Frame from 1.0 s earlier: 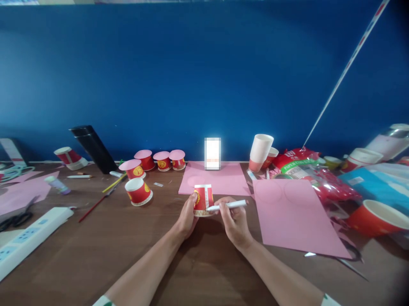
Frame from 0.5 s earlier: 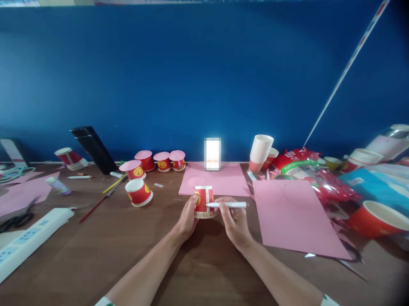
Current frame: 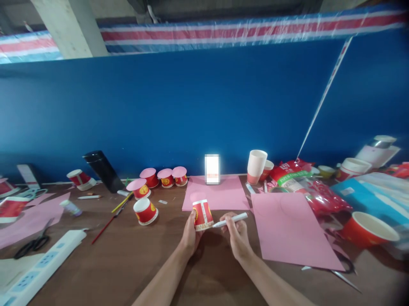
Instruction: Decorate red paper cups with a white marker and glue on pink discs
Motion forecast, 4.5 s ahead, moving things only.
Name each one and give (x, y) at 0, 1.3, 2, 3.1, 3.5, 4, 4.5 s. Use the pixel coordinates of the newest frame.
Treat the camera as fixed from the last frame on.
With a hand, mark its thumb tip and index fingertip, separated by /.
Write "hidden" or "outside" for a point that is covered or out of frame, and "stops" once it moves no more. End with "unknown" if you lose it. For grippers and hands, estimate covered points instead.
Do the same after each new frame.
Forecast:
red paper cup: (203, 215) (211, 206) (212, 208) stops
white marker pen: (230, 220) (237, 211) (236, 214) stops
left hand: (196, 209)/(204, 212) (203, 201)/(215, 204) (205, 202)/(217, 205) stops
right hand: (227, 215)/(222, 221) (232, 208)/(231, 209) (231, 210)/(229, 212) (230, 211)/(228, 213) stops

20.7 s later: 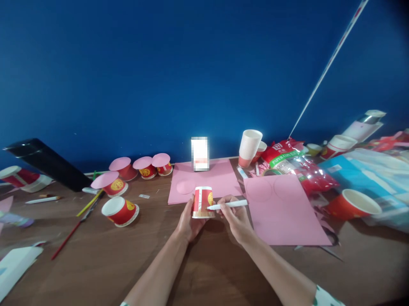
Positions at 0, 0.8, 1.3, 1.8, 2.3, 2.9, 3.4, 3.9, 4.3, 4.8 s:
white marker pen: (228, 205) (229, 204) (229, 203) (227, 207) (230, 205) (229, 204) (230, 204) (228, 204) (236, 203) (224, 205)
right hand: (221, 203)/(221, 208) (222, 202)/(220, 205) (222, 202)/(221, 204) (220, 204)/(220, 209) (223, 202)/(221, 205) (223, 201)/(221, 203) (223, 201)/(222, 203) (221, 203)/(220, 205) (228, 201)/(226, 196) (220, 202)/(217, 192)

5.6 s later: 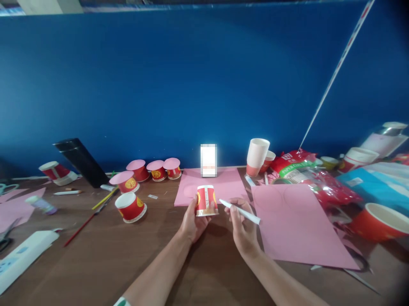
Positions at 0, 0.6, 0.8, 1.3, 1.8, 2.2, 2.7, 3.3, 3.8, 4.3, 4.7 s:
white marker pen: (240, 211) (235, 209) (235, 209) (231, 210) (231, 209) (231, 210) (232, 210) (233, 210) stops
right hand: (232, 206)/(230, 203) (229, 205)/(227, 205) (228, 204)/(226, 205) (225, 205)/(223, 208) (225, 204)/(223, 207) (225, 205)/(223, 209) (226, 205)/(225, 211) (226, 207)/(224, 210) (225, 207)/(224, 211) stops

